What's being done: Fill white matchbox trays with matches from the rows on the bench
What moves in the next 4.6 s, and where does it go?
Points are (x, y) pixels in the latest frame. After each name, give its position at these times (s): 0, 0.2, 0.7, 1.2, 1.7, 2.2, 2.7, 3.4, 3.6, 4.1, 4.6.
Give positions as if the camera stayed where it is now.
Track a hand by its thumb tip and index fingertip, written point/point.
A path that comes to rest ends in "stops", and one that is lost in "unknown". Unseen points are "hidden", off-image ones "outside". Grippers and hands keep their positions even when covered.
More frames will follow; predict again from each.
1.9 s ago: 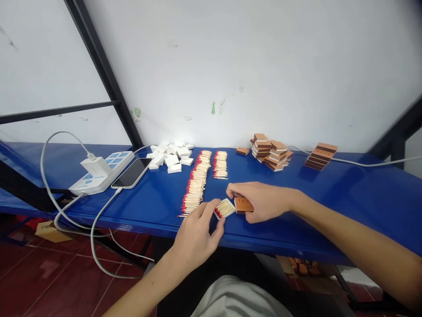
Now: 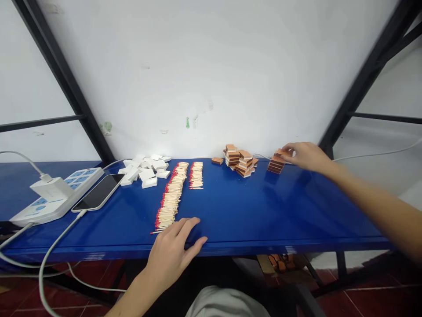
white matchbox tray: (150, 182) (150, 182) (150, 182) (151, 182) (150, 186) (202, 238) (200, 235) stops
left hand: (203, 237)/(200, 222) (201, 236)/(200, 223) (200, 236)/(201, 226) (150, 182)/(150, 176) (153, 198)/(153, 197) (197, 250)/(203, 250) (192, 246)/(197, 230) (184, 245)/(183, 258) (186, 245)/(191, 237) (192, 244)/(197, 226) (193, 244)/(198, 227)
right hand: (282, 156)/(282, 153) (279, 159)/(278, 157) (282, 148)/(282, 148) (251, 154)/(259, 154) (216, 171)/(210, 166) (219, 180)/(218, 179) (200, 188)/(197, 183) (199, 188)/(198, 187) (199, 189)/(198, 188) (197, 191)/(198, 190) (195, 193)/(196, 193)

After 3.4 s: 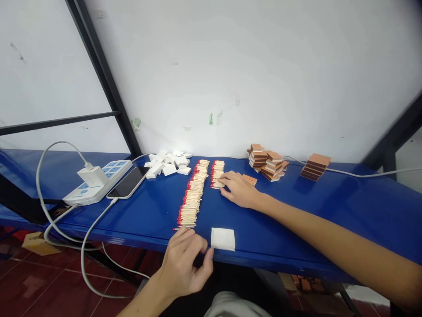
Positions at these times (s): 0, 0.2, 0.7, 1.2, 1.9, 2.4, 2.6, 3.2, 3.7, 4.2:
left hand: (206, 247)/(205, 260) (208, 246)/(214, 239) (214, 246)/(220, 228) (214, 246)/(221, 230) stops
right hand: (220, 187)/(218, 186) (220, 188)/(219, 187) (218, 190)/(219, 189) (216, 192)/(216, 192) stops

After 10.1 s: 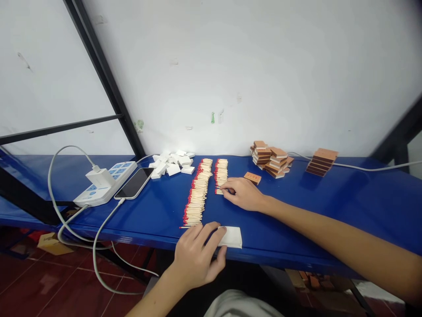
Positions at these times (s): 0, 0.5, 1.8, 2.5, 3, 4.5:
small bunch of red-tipped matches: (220, 192) (220, 191) (220, 192) (220, 192) (220, 191) (228, 202)
right hand: (225, 191)/(223, 196) (225, 190)/(220, 188) (225, 189)/(221, 187) (224, 190)/(220, 187) (225, 189)/(221, 188) (227, 203)/(225, 206)

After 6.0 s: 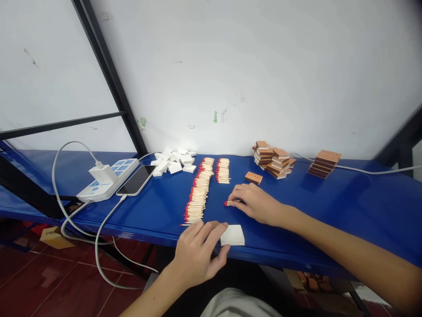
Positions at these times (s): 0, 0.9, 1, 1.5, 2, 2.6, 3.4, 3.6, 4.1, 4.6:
small bunch of red-tipped matches: (229, 203) (231, 202) (231, 202) (231, 202) (230, 200) (225, 229) (226, 232) stops
left hand: (224, 243)/(228, 227) (224, 243)/(228, 228) (224, 243)/(228, 228) (224, 243)/(227, 227) (222, 237)/(222, 220) (223, 237)/(221, 219) (222, 237)/(223, 221) (222, 237)/(223, 221) (219, 238)/(222, 220) (219, 246)/(223, 224)
right hand: (229, 202)/(228, 205) (234, 202)/(232, 204) (233, 202)/(231, 204) (234, 200)/(232, 203) (234, 199)/(229, 203) (228, 229)/(224, 235) (229, 231)/(224, 234) (229, 231)/(224, 237) (234, 210)/(229, 213) (235, 223)/(236, 225)

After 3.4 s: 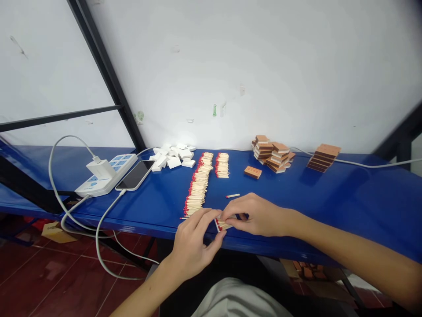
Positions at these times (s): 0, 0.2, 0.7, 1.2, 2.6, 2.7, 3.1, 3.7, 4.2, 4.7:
single red-tipped match: (233, 195) (233, 195) (233, 195) (233, 195) (231, 212) (231, 215) hidden hidden hidden hidden
left hand: (221, 230)/(222, 214) (221, 229)/(221, 214) (218, 230)/(221, 213) (217, 238)/(221, 217) (219, 229)/(220, 210) (219, 230)/(220, 211) (219, 228)/(220, 210) (223, 233)/(225, 219) stops
right hand: (227, 223)/(223, 227) (228, 223)/(223, 230) (232, 204)/(227, 206) (233, 216)/(235, 218) (228, 216)/(229, 216) (227, 220)/(227, 221) (229, 222)/(228, 222) (226, 180)/(222, 172) (224, 178)/(221, 178) (224, 180)/(222, 182)

